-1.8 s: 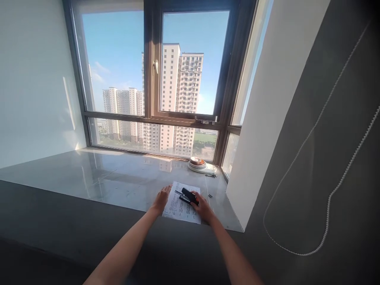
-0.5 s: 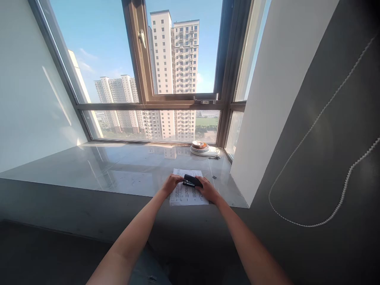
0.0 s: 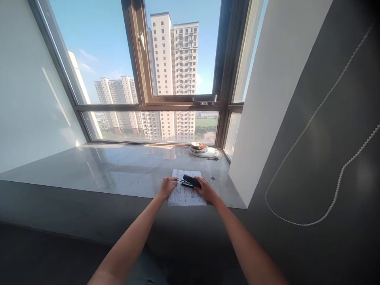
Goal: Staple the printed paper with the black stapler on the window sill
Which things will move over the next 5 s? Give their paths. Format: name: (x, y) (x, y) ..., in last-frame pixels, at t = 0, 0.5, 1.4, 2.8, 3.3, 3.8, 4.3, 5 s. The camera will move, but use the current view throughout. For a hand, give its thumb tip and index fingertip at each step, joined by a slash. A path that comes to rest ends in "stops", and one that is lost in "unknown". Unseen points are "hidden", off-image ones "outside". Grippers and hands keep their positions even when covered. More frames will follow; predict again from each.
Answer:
black stapler: (191, 182) (191, 182) (203, 179) (197, 181) (194, 180) (191, 171) (183, 170) (200, 184)
printed white paper: (187, 189) (187, 189) (180, 184) hidden (183, 188) (181, 186) (180, 190) (197, 200)
left hand: (177, 183)/(179, 179) (184, 184)/(184, 181) (168, 178)/(172, 177) unknown
right hand: (195, 188)/(193, 178) (195, 188)/(193, 179) (207, 182)/(205, 176) (189, 176)/(190, 177) (190, 176)/(189, 177) (191, 171)/(193, 165) (184, 172)/(184, 169) (198, 186)/(198, 179)

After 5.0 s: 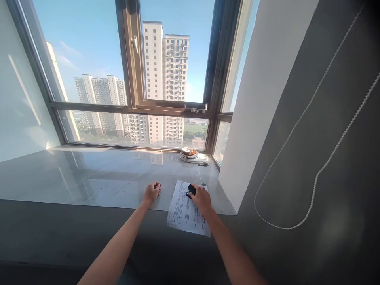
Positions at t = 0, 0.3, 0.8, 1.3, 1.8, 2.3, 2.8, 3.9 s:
black stapler: (192, 192) (200, 193) (200, 193) (200, 193) (200, 193) (192, 186) (192, 188) (190, 190)
printed white paper: (189, 208) (193, 205) (180, 199) (156, 198) (187, 197) stops
left hand: (159, 185)/(161, 187) (157, 183)/(160, 186) (147, 190)/(149, 187) (142, 185)/(144, 185) (146, 189)/(149, 188) (179, 197)/(181, 192) (180, 193)/(180, 191) (174, 183)/(178, 183)
right hand: (190, 194)/(190, 186) (205, 178)/(204, 176) (185, 182)/(184, 177) (164, 180)/(165, 173) (194, 181)/(192, 177) (192, 191)/(194, 184) (196, 190)/(195, 187) (199, 185)/(194, 186)

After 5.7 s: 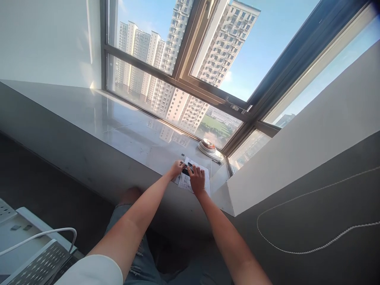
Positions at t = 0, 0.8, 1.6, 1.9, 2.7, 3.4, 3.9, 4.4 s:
black stapler: (188, 169) (198, 171) (199, 175) stops
left hand: (188, 163)/(186, 164) (192, 169)/(192, 166) (181, 156)/(184, 155) (181, 157)/(182, 157) (188, 163)/(190, 162) (188, 168)/(191, 168) (188, 170)/(191, 170) (186, 169)/(189, 165)
right hand: (193, 172)/(188, 167) (196, 173)/(200, 167) (216, 172)/(215, 174) (213, 172)/(213, 174) (206, 174)/(206, 171) (199, 179)/(199, 174) stops

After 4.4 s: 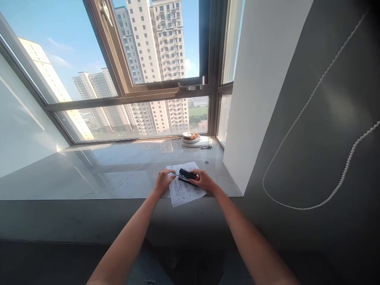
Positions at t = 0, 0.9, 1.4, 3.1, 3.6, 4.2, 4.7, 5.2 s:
black stapler: (188, 176) (208, 179) (209, 178) hidden (209, 167) (206, 169) (205, 170) (203, 170)
printed white paper: (186, 184) (204, 185) (205, 183) (180, 181) stops
left hand: (175, 176)/(176, 170) (170, 178)/(173, 174) (162, 177)/(166, 175) (166, 178)/(170, 175) (166, 177)/(171, 176) (164, 175)/(168, 171) stops
right hand: (189, 180)/(187, 173) (206, 182)/(206, 174) (204, 167)/(203, 162) unknown

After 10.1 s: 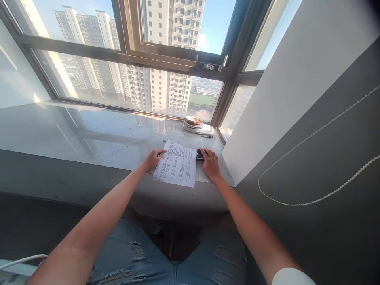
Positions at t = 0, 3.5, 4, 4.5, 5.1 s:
black stapler: (202, 154) (187, 159) stops
printed white paper: (176, 164) (184, 162) stops
left hand: (163, 155)/(167, 153) (170, 160)/(173, 156) stops

